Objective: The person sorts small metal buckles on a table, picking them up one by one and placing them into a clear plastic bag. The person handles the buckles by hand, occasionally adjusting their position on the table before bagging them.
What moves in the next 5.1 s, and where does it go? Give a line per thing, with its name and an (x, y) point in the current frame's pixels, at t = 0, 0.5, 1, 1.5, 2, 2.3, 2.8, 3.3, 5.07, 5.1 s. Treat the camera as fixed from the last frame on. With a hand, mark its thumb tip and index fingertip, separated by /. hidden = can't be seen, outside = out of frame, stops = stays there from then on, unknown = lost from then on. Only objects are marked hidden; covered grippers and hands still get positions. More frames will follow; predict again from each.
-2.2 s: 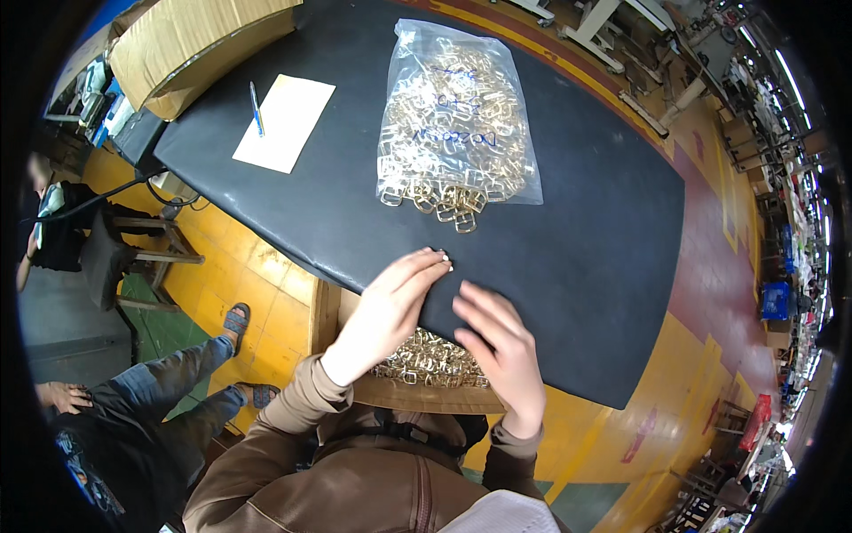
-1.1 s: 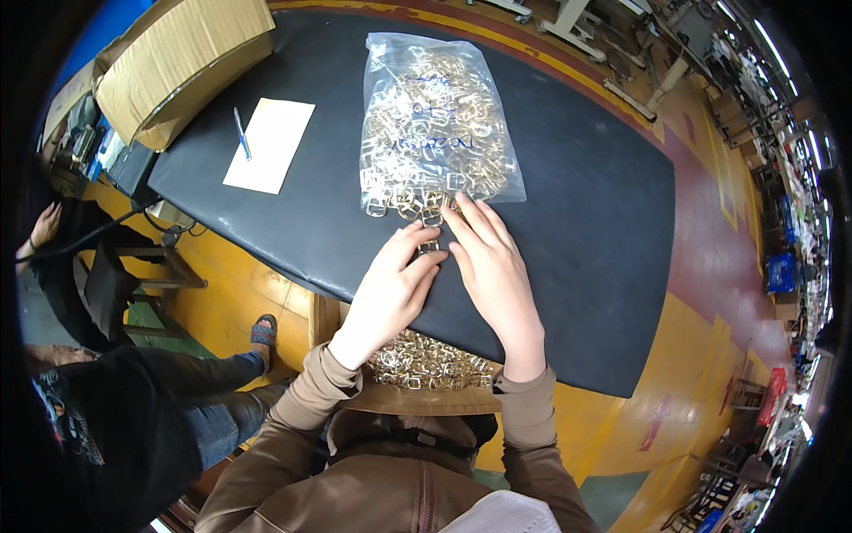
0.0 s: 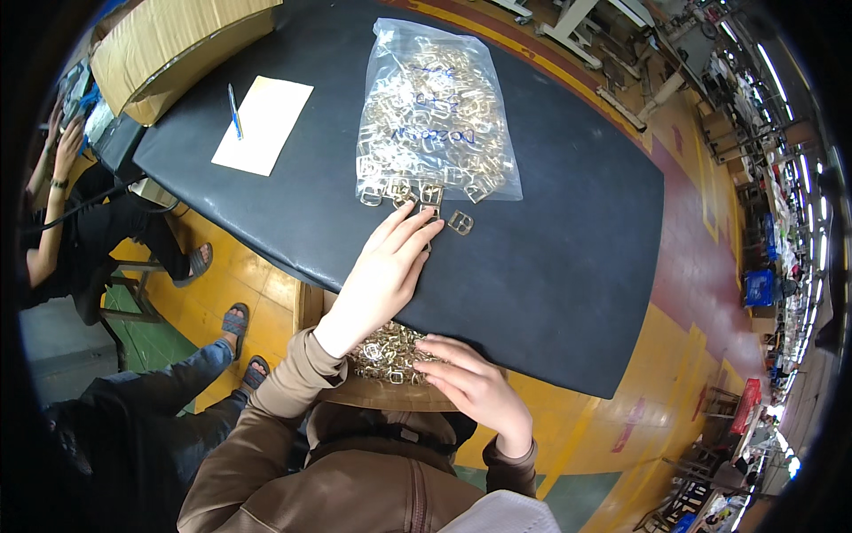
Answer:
small metal buckle: (430, 195) (430, 195) (430, 195) (430, 195) (441, 207) (444, 231) (485, 282) hidden (619, 207) (619, 207)
small metal buckle: (461, 223) (445, 253) hidden hidden hidden hidden hidden hidden hidden hidden
left hand: (420, 254)/(439, 223) (410, 252)/(419, 222) (415, 252)/(426, 211) (390, 236)/(395, 207) (441, 259)/(446, 217) (420, 250)/(426, 220) (397, 241)/(405, 228) (423, 241)/(421, 204) (454, 260)/(455, 202) (450, 262)/(454, 209)
right hand: (431, 370)/(420, 355) (444, 262)/(444, 239) (441, 375)/(424, 364) (410, 269)/(400, 242) (429, 375)/(417, 358) (457, 291)/(449, 266) (480, 306)/(473, 275) (590, 226)/(598, 198) (457, 283)/(457, 235) (460, 289)/(459, 243)

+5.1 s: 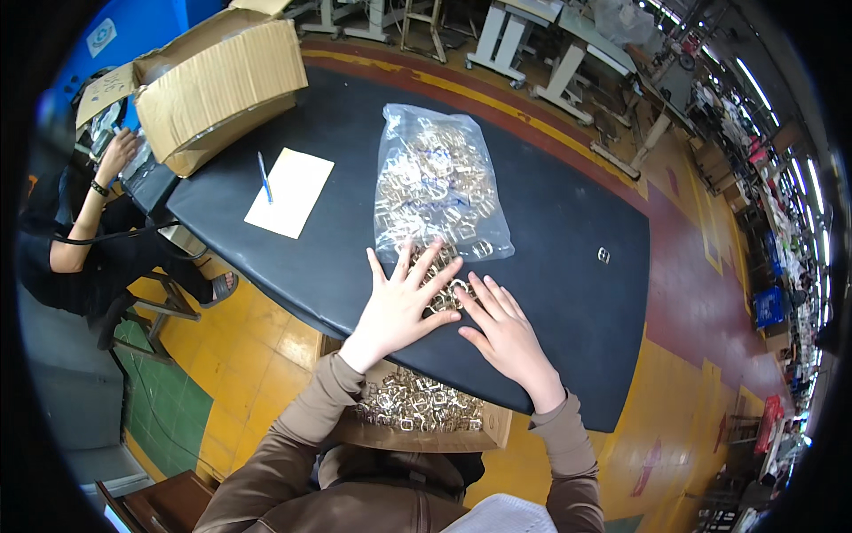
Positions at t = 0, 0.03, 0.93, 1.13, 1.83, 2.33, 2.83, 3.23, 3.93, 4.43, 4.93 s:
small metal buckle: hidden hidden (469, 317) (485, 326) hidden hidden hidden hidden hidden hidden hidden
small metal buckle: hidden hidden (459, 294) (459, 294) (459, 294) (459, 294) (458, 313) hidden hidden hidden hidden
small metal buckle: hidden hidden hidden hidden hidden hidden (439, 298) (440, 299) (429, 364) hidden hidden
small metal buckle: hidden hidden hidden hidden hidden hidden hidden hidden hidden (424, 289) (438, 314)
left hand: (457, 310)/(456, 259) (454, 312)/(456, 266) (448, 334)/(455, 314) (443, 324)/(449, 307) (405, 319)/(439, 310) (405, 313)/(434, 297) (402, 310)/(431, 292) (405, 320)/(425, 302) (418, 298)/(429, 268) (396, 289)/(407, 279) (407, 293)/(418, 270)
right hand: (460, 330)/(459, 288) (463, 336)/(461, 295) (475, 329)/(484, 308) (491, 337)/(498, 310) (444, 377)/(437, 352) (435, 401)/(423, 387) (444, 322)/(459, 299) (441, 402)/(441, 382) (427, 376)/(425, 357) (430, 306)/(433, 281) (430, 336)/(432, 309)

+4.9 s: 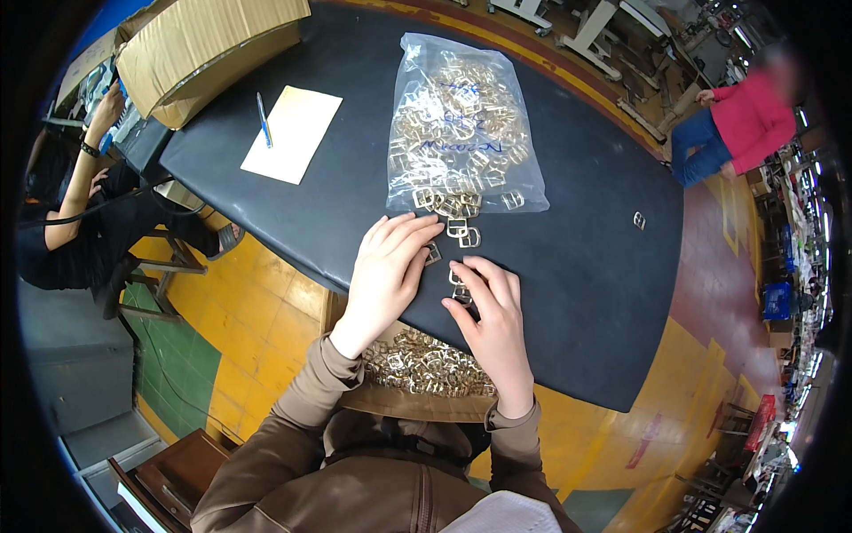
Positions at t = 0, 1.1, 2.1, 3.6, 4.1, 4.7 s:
small metal buckle: (469, 237) (460, 309) hidden hidden hidden hidden
left hand: (424, 251)/(438, 225) (437, 250)/(451, 209) (452, 255)/(455, 226) (430, 253)/(453, 234) (437, 262)/(470, 249) (462, 232)/(474, 198)
right hand: (448, 300)/(452, 270) (463, 318)/(462, 299) (444, 371)/(434, 352) (459, 271)/(459, 242) (459, 380)/(450, 360) (429, 345)/(414, 326)

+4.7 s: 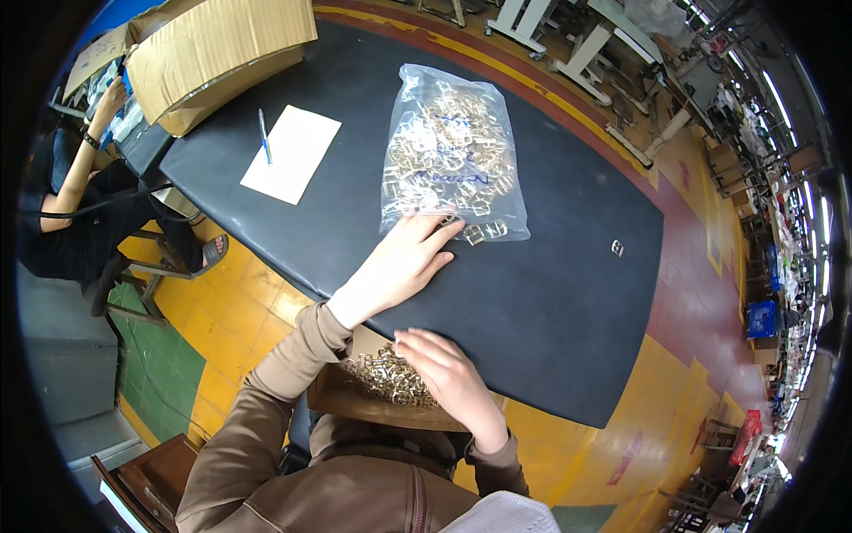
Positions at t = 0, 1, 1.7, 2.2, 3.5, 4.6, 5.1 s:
small metal buckle: (474, 235) (444, 277) (425, 326) hidden hidden hidden hidden
left hand: (448, 256)/(460, 225) (419, 294)/(430, 268) (412, 276)/(418, 241) (425, 290)/(434, 269) (479, 280)/(495, 237) (446, 235)/(451, 204) (486, 175)/(482, 135)
right hand: (413, 362)/(400, 343) (465, 356)/(453, 331) (445, 346)/(427, 320) (456, 353)/(451, 327) (488, 314)/(497, 286) (447, 276)/(450, 244) (429, 396)/(418, 375)

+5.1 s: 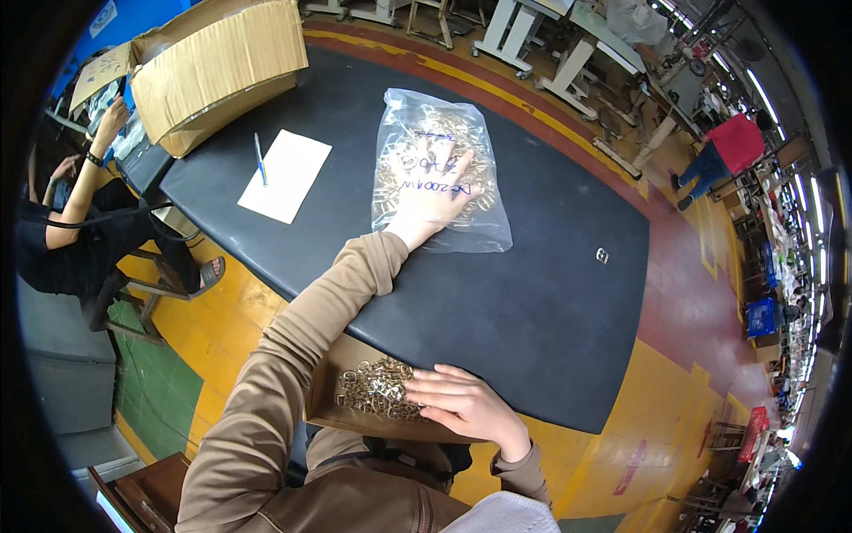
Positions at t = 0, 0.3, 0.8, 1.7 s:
bunch of metal buckles: (446, 180) (431, 213) (435, 261) (428, 277)
left hand: (471, 192)/(466, 154) (459, 243)/(459, 211) (434, 288)/(440, 280) (440, 316)/(459, 286)
right hand: (422, 407)/(410, 387) (463, 372)/(457, 357) (460, 306)/(460, 276) (436, 397)/(419, 377)

